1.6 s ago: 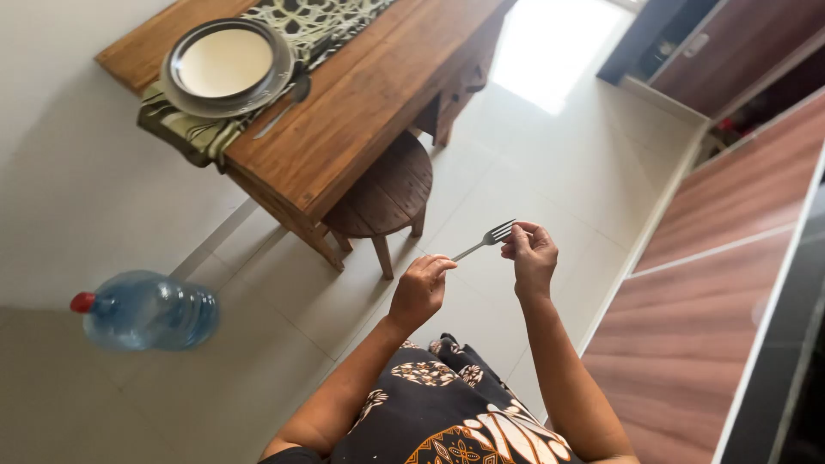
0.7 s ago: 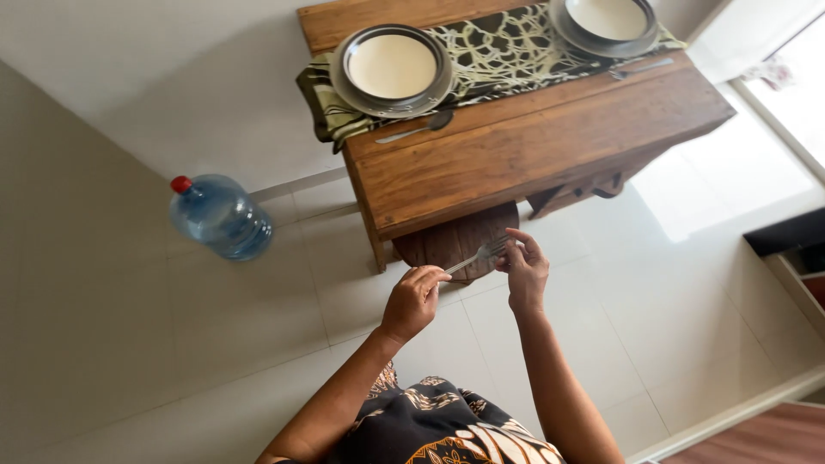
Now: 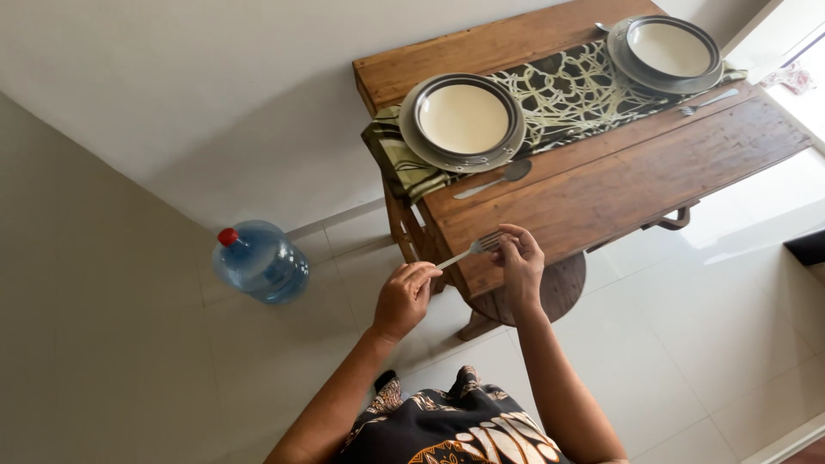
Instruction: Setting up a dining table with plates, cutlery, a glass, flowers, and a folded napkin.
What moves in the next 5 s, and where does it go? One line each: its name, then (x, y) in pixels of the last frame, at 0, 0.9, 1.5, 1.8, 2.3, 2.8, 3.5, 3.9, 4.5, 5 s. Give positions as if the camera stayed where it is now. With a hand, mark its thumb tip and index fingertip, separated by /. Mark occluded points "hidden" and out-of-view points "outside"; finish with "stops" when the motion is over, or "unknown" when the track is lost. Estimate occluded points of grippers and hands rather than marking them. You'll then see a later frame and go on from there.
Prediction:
metal fork: (463, 255) (408, 167) (424, 98) (439, 73) (450, 59) (456, 76) (460, 83) (459, 83) (448, 85) (448, 85)
left hand: (430, 279)/(439, 272) (379, 191)/(385, 180) (397, 121)/(403, 111) (416, 91)/(422, 81) (431, 75)/(437, 67) (437, 96)/(445, 89) (438, 99)/(449, 93) (450, 95)/(453, 88) (493, 102)/(502, 91) (548, 177)/(562, 168)
right hand: (503, 236)/(500, 228) (447, 154)/(444, 147) (458, 89)/(459, 82) (478, 72)/(480, 67) (486, 59)/(490, 52) (483, 74)/(483, 68) (491, 83)/(488, 80) (487, 77)/(493, 70) (534, 101)/(542, 96) (580, 195)/(592, 189)

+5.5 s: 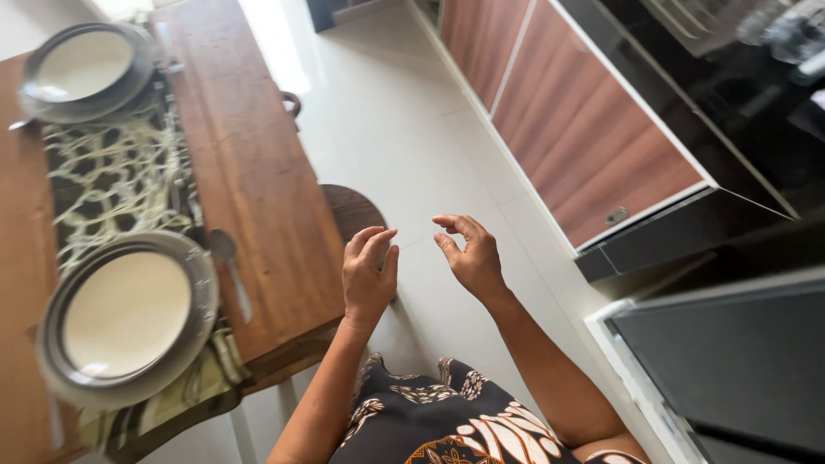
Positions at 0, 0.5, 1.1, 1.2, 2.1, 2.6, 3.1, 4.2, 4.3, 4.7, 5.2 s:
left hand: (395, 248)/(394, 233) (475, 204)/(477, 190) (536, 96)/(541, 85) (550, 88)/(556, 77) (640, 25)/(646, 16) outside outside outside outside outside outside
right hand: (437, 236)/(435, 221) (522, 202)/(524, 188) (590, 110)/(594, 98) (602, 100)/(607, 89) (678, 37)/(684, 26) (701, 7)/outside outside outside outside outside outside

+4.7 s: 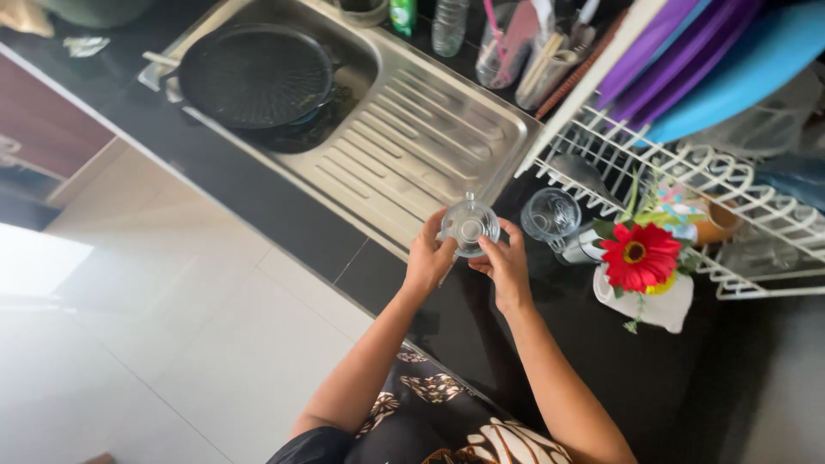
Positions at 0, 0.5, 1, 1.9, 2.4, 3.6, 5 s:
clear glass mug: (469, 228) (394, 296) (256, 374) outside outside outside outside
left hand: (452, 238)/(444, 208) (373, 313)/(363, 286) (226, 403)/(217, 375) outside outside outside outside
right hand: (483, 238)/(495, 222) (407, 312)/(411, 284) (266, 394)/(270, 359) outside outside outside outside

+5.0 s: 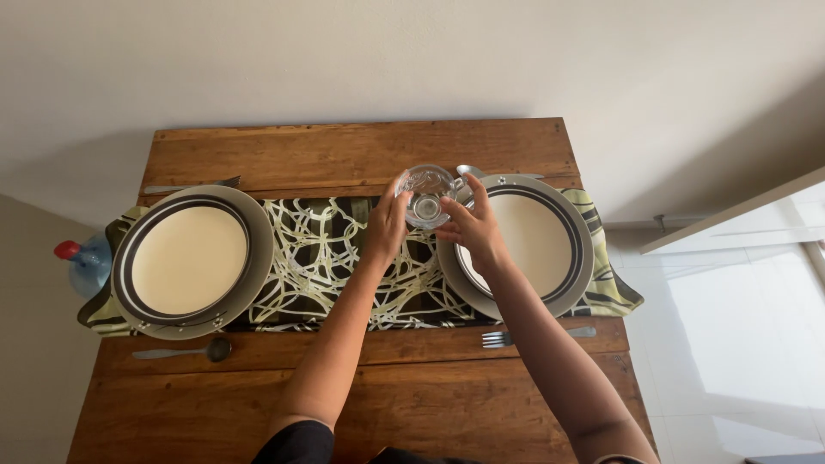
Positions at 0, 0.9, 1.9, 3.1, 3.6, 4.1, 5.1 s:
clear glass mug: (427, 197) (424, 161) (429, 163) (443, 189) (443, 189) (443, 189) hidden
left hand: (402, 192)/(405, 172) (405, 154)/(407, 148) (413, 156)/(403, 146) (470, 267)/(484, 242) (537, 379)/(560, 348) outside outside
right hand: (447, 200)/(466, 176) (439, 165)/(461, 150) (439, 166)/(464, 150) (535, 302)/(545, 275) outside/(629, 435) outside outside

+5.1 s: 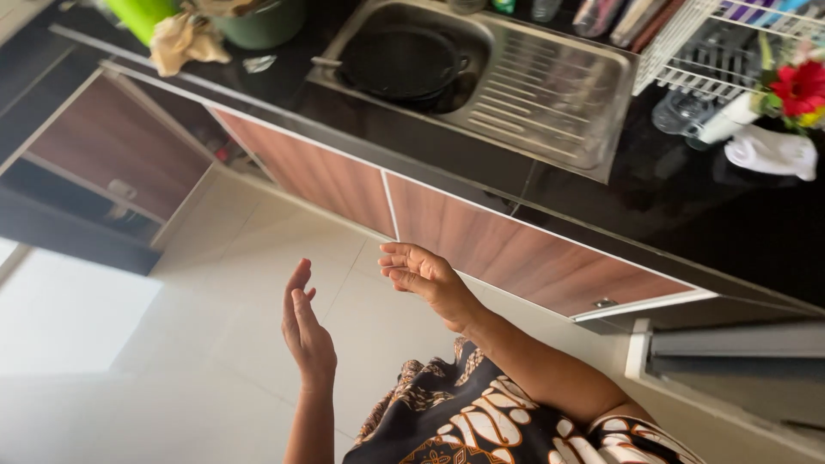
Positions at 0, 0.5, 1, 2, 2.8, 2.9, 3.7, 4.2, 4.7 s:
clear glass mug: (678, 112) (678, 112) (678, 112) (678, 112) outside outside outside outside outside
left hand: (295, 293)/(304, 264) (450, 193)/(456, 174) (573, 139)/(581, 126) (695, 77)/(700, 72) (720, 53)/(703, 32) (724, 47)/(715, 25) (754, 58)/(769, 21) (781, 96)/(806, 61) outside
right hand: (393, 273)/(382, 250) (545, 203)/(533, 184) (679, 172)/(668, 154) (760, 99)/(757, 91) (733, 95)/(755, 86) (730, 95)/(755, 86) (775, 80)/(792, 78) (819, 119)/outside outside

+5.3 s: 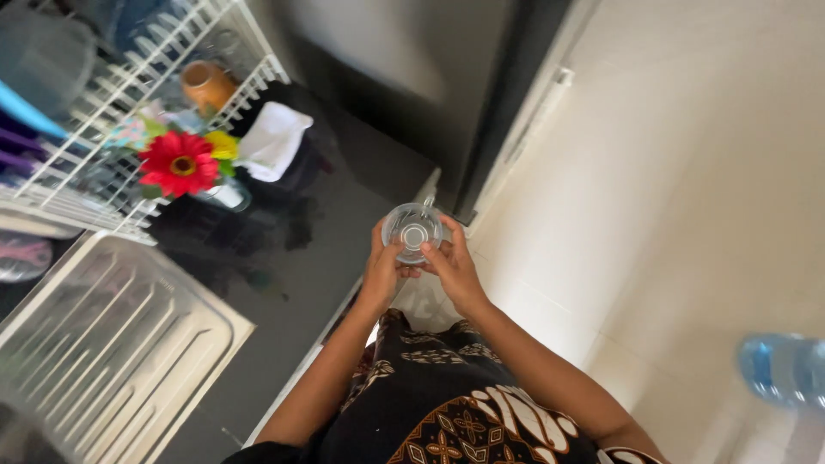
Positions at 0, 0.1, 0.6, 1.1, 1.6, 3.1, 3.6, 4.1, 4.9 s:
clear glass mug: (412, 233) (444, 237) (653, 287) outside outside hidden hidden hidden hidden
left hand: (398, 239)/(394, 217) (426, 243)/(423, 220) (605, 269)/(605, 243) (758, 276)/(777, 258) outside outside unknown
right hand: (425, 242)/(436, 216) (455, 248)/(467, 221) (652, 295)/(652, 267) (817, 323)/(810, 291) outside outside unknown

